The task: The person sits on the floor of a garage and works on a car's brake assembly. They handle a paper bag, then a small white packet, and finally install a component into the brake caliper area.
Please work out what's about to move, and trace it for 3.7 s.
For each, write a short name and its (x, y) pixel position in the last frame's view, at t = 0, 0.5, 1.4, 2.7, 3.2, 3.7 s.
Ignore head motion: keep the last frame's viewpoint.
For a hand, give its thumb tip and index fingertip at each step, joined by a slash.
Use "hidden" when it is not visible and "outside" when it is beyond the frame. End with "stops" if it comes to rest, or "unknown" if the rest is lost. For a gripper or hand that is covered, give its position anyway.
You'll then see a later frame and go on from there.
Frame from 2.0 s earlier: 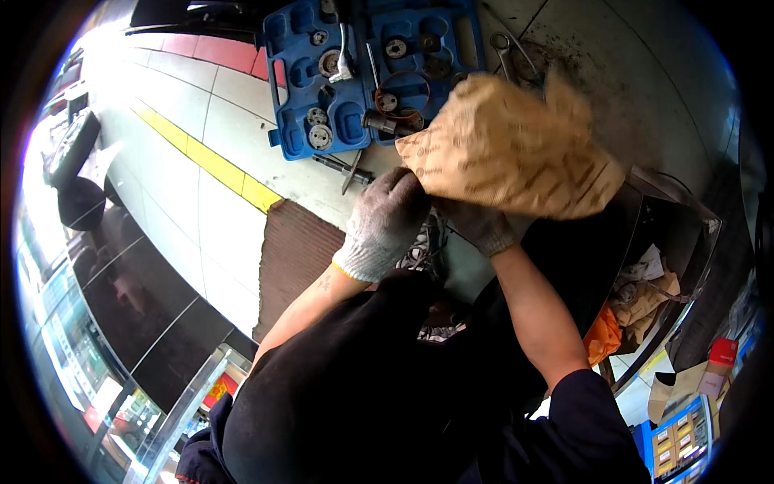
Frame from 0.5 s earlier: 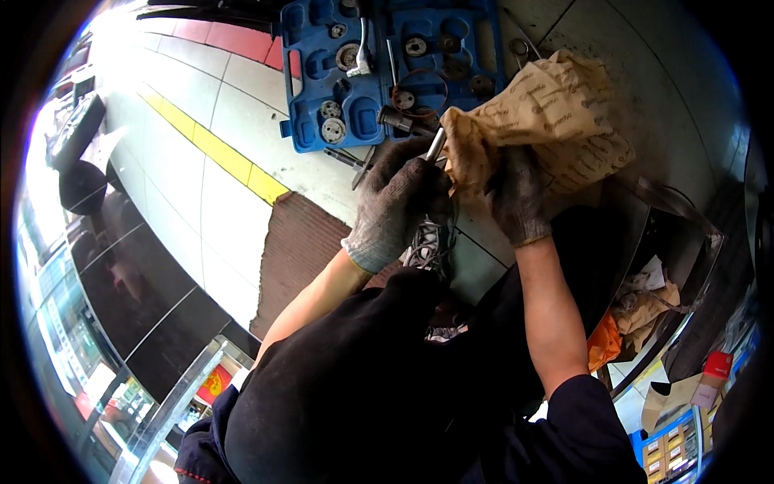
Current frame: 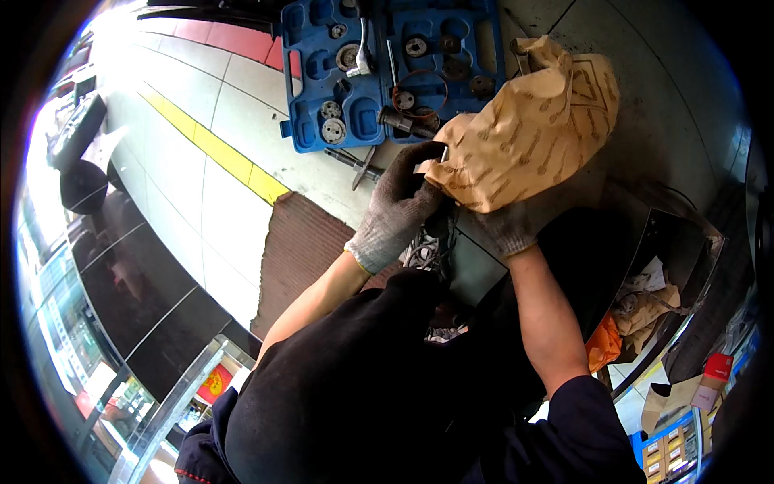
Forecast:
brown printed wrapping paper: (526, 131) (577, 94) (605, 91) (626, 332) (645, 319) (656, 277)
metal caliper guide pin: (443, 155) (465, 198) (432, 219) hidden hidden hidden
left hand: (439, 187)/(439, 153) (454, 213)/(460, 190) (413, 202)/(430, 194) (440, 198)/(459, 194) (435, 196)/(451, 191) (455, 209)/(457, 205)
right hand: (449, 187)/(457, 147) (597, 134)/(561, 106) (491, 125)/(528, 102) (605, 401)/(615, 396) (621, 293)/(652, 281) (634, 243)/(647, 240)

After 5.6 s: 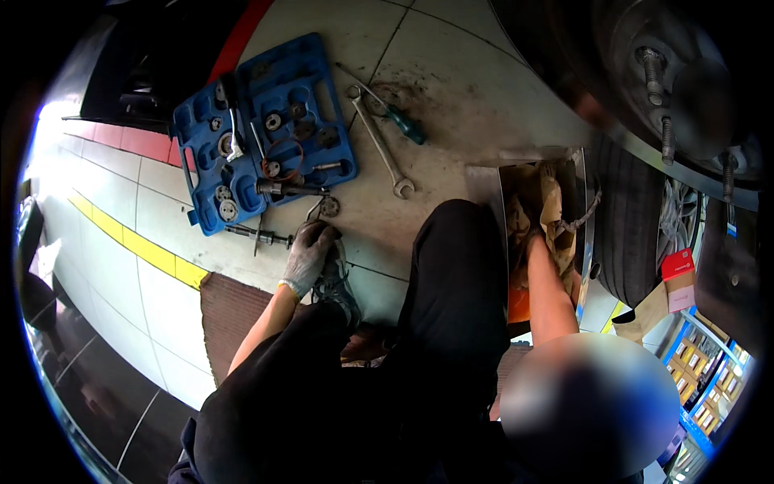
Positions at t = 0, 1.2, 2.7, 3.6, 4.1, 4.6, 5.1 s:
brown printed wrapping paper: (544, 212) (542, 213) (543, 215) (542, 238) (525, 318) (507, 276) (522, 313)
left hand: (330, 230)/(335, 234) (330, 231)/(336, 233) (329, 231)/(336, 232) (321, 227)/(328, 226) (315, 225)/(322, 222) (311, 225)/(319, 221) (314, 231)/(319, 225)
right hand: (507, 202)/(516, 201) (507, 205)/(515, 207) (505, 204)/(512, 209) (517, 231)/(508, 240) (508, 375)/(506, 366) (509, 320)/(538, 298) (524, 340)/(536, 323)

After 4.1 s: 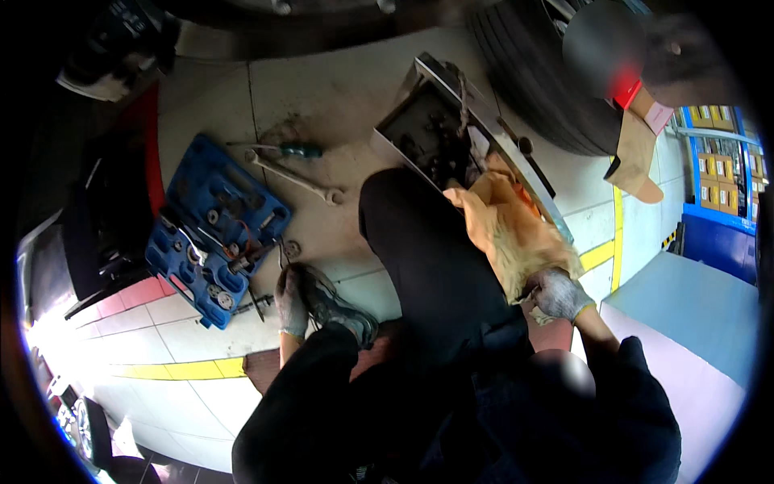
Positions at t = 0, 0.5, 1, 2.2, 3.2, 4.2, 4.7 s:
brown printed wrapping paper: (514, 232) (461, 207) (506, 232) (495, 195) (498, 216) stops
white grease tube: hidden hidden hidden hidden hidden (471, 146) (286, 233)
small white tube cap: hidden hidden hidden hidden hidden (469, 143) (279, 202)
left hand: (291, 271)/(298, 265) (287, 273)/(293, 265) (292, 275)/(296, 268) (291, 273)/(294, 266) (292, 274)/(294, 267) (290, 274)/(296, 265) (276, 285)/(276, 272)
right hand: (534, 293)/(528, 286) (491, 244)/(506, 207) (523, 252)/(525, 231) (475, 232)/(471, 203) (473, 163)/(463, 149) (466, 156)/(474, 145) (285, 217)/(277, 218)

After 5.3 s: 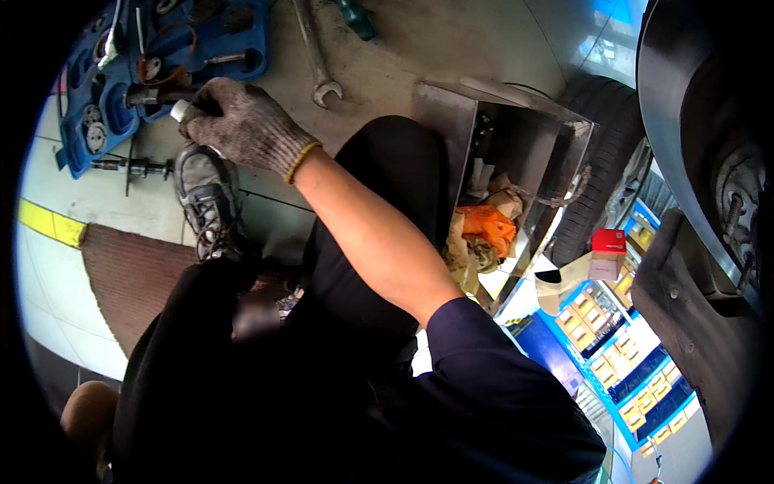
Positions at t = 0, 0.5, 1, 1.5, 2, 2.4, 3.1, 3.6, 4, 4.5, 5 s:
metal caliper guide pin: hidden hidden hidden hidden hidden hidden (156, 148) (138, 169) (147, 147) (168, 130) (173, 125)
white grease tube: (197, 122) (194, 124) (192, 145) (190, 172) (195, 151) (210, 147) (195, 135) (203, 122) (202, 124) (200, 119) (196, 125)
small white tube cap: (179, 110) (182, 118) (172, 147) (171, 141) (169, 135) (168, 130) hidden hidden hidden hidden hidden
left hand: outside/(89, 449) (193, 463)/(159, 439) (130, 184)/(126, 142) (181, 187)/(175, 166) (181, 160)/(179, 148) (177, 155)/(160, 144) (166, 160)/(158, 133) (118, 171)/(138, 135) (130, 157)/(148, 143) (161, 149)/(188, 150) (167, 151)/(192, 146)
right hand: (187, 130)/(203, 110) (184, 133)/(206, 117) (185, 158)/(181, 138) (192, 186)/(181, 170) (196, 161)/(186, 144) (201, 168)/(188, 139) (198, 153)/(181, 121) (202, 144)/(188, 124) (201, 143)/(193, 129) (207, 130)/(194, 106) (206, 134)/(192, 112)

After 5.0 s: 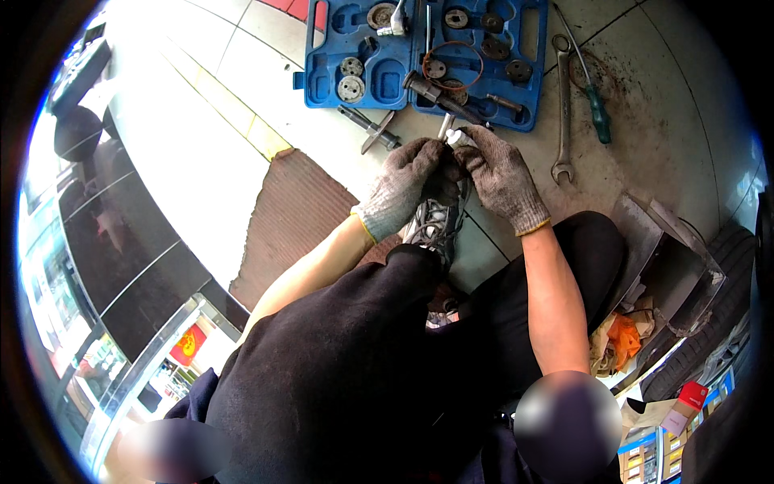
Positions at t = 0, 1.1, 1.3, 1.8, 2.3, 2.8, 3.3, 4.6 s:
metal caliper guide pin: (444, 127) (448, 134) (447, 134) (445, 133) (444, 130) (443, 127) (442, 126) (435, 110)
white grease tube: (464, 140) (469, 132) (469, 133) (469, 136) (468, 139) (466, 139) (464, 142) (487, 133)
left hand: (437, 146)/(448, 152) (438, 151)/(447, 154) (440, 152)/(448, 155) (439, 149)/(450, 157) (440, 146)/(452, 157) (439, 144)/(452, 156) (437, 142)/(450, 155) (428, 131)/(437, 142)
right hand: (471, 152)/(464, 128) (476, 150)/(471, 124) (479, 150)/(474, 124) (473, 148)/(466, 125) (474, 150)/(467, 128) (475, 153)/(465, 129) (470, 150)/(461, 134) (481, 139)/(482, 131)

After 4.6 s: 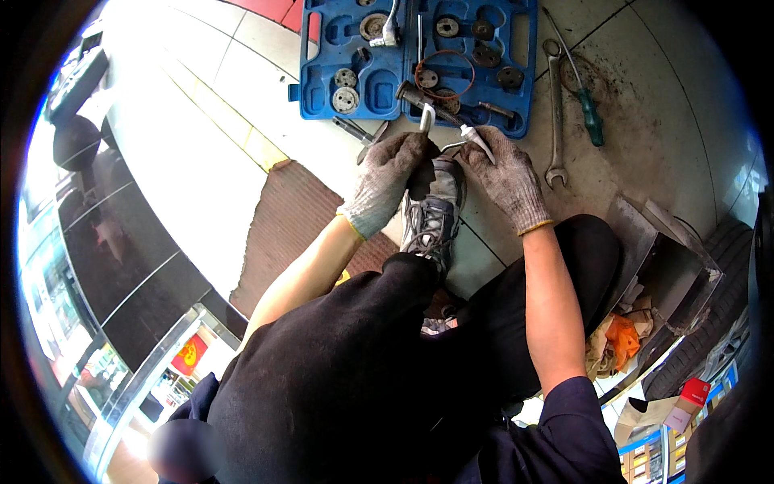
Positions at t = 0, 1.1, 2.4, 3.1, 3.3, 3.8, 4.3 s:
metal caliper guide pin: (427, 120) (335, 72) (236, 77) (445, 134) (452, 143) (456, 144) (458, 138)
white grease tube: (479, 142) (443, 138) stops
left hand: (420, 141)/(430, 151) (337, 85)/(357, 83) (275, 117)/(268, 98) (419, 152)/(422, 146) (423, 158)/(426, 145) (430, 158)/(426, 143) (433, 151)/(434, 146)
right hand: (473, 147)/(474, 139) (399, 200)/(386, 147) (449, 154)/(436, 151) (473, 138)/(466, 131) (472, 137)/(472, 139) (473, 137)/(473, 142) (476, 137)/(480, 139)

